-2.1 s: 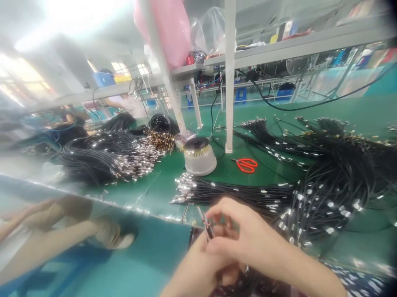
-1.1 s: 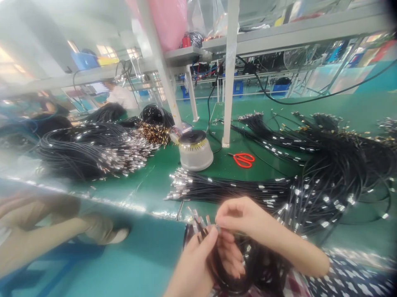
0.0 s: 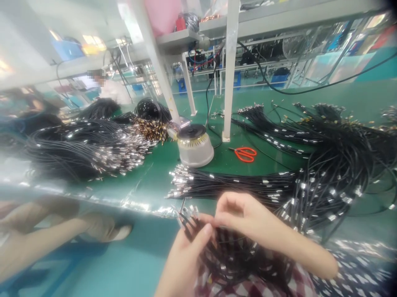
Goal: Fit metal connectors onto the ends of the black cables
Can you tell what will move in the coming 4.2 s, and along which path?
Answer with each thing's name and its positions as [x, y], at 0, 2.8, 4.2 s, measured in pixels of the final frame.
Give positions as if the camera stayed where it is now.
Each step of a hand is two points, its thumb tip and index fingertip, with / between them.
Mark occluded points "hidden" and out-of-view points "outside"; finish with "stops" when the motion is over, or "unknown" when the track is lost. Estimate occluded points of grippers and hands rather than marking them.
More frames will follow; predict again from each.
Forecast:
bunch of black cables with metal ends: [206, 247] [194, 235] [213, 260]
small piece of yellow tape: hidden [201, 142] [240, 244]
left hand: [211, 224]/[214, 224] [219, 229]/[221, 235] [246, 251]/[240, 263]
right hand: [214, 225]/[220, 227] [203, 151]/[205, 149] [242, 245]/[253, 251]

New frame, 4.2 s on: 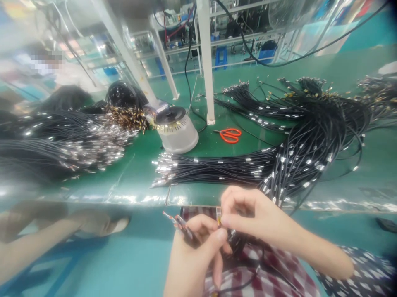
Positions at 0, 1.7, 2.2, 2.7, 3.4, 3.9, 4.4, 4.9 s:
bunch of black cables with metal ends: [194, 240] [191, 235] [203, 226] [186, 237] [190, 236] [189, 233] [192, 233] [192, 236]
left hand: [225, 227]/[220, 239] [214, 216]/[220, 234] [215, 230]/[216, 231] unknown

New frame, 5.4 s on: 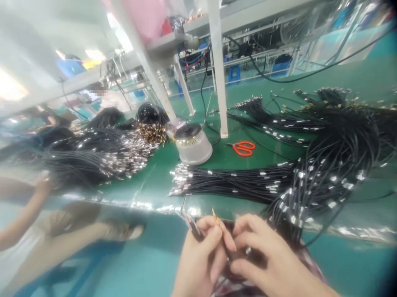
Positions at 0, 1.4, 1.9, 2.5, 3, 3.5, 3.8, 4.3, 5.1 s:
bunch of black cables with metal ends: [200, 236] [214, 251] [219, 238] [213, 254] [209, 244] [211, 247] [212, 248] [212, 252] [212, 252]
small piece of yellow tape: hidden hidden hidden [237, 206] [249, 220] [242, 234] [242, 236] stops
left hand: [222, 223]/[225, 239] [243, 250]/[249, 247] [250, 242]/[241, 240] [223, 219]/[223, 230] [238, 233]/[236, 247] [242, 239]/[240, 252] [244, 241]/[241, 255] [245, 242]/[243, 251] [245, 242]/[243, 250]

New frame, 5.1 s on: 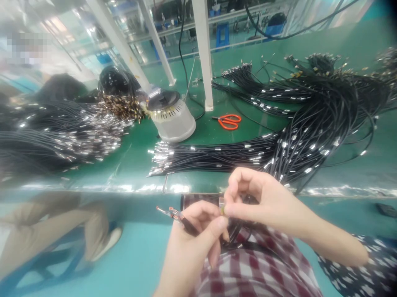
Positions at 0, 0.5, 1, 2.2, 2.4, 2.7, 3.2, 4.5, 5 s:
bunch of black cables with metal ends: [191, 229] [192, 230] [192, 230] [185, 229] [185, 228] [184, 230] [184, 225] [188, 222] [189, 221]
small piece of yellow tape: [223, 211] [223, 212] [222, 211] [210, 206] [209, 205] [209, 207] [207, 206] [210, 203] [211, 202]
left hand: [225, 214]/[223, 221] [227, 214]/[224, 223] [225, 213]/[223, 224] [208, 204]/[212, 217] [206, 204]/[213, 220] [205, 205]/[212, 222] [204, 201]/[211, 212] [213, 205]/[214, 216] [214, 203]/[215, 212]
right hand: [223, 211]/[236, 198] [222, 211]/[236, 198] [225, 210]/[234, 200] [217, 201]/[222, 214] [214, 201]/[220, 212] [214, 202]/[220, 214] [213, 201]/[220, 212] [214, 198]/[222, 213] [212, 199]/[221, 210]

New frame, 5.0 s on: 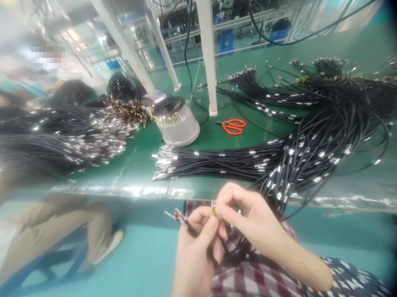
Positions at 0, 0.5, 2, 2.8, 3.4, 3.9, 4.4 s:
bunch of black cables with metal ends: [192, 230] [191, 233] [196, 268] [201, 236] [193, 224] [188, 194] [191, 192]
left hand: [218, 213]/[219, 222] [219, 217]/[217, 224] [227, 254]/[246, 279] [216, 214]/[235, 229] [218, 211]/[221, 221] [202, 180]/[204, 190] [200, 182]/[206, 188]
right hand: [216, 208]/[225, 220] [213, 210]/[224, 225] [201, 198]/[199, 199] [212, 201]/[216, 211] [209, 205]/[217, 213] [183, 117]/[184, 119] [176, 110]/[178, 111]

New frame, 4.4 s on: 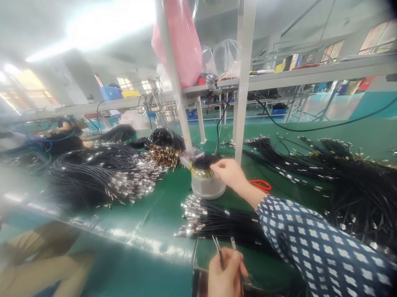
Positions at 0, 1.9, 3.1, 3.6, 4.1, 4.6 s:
bunch of black cables with metal ends: [223, 261] outside outside outside outside outside
small piece of yellow tape: hidden [300, 281] outside outside outside outside
left hand: [236, 249]/[239, 259] outside outside outside outside outside
right hand: [214, 166]/[214, 166] [317, 292]/outside outside outside outside outside

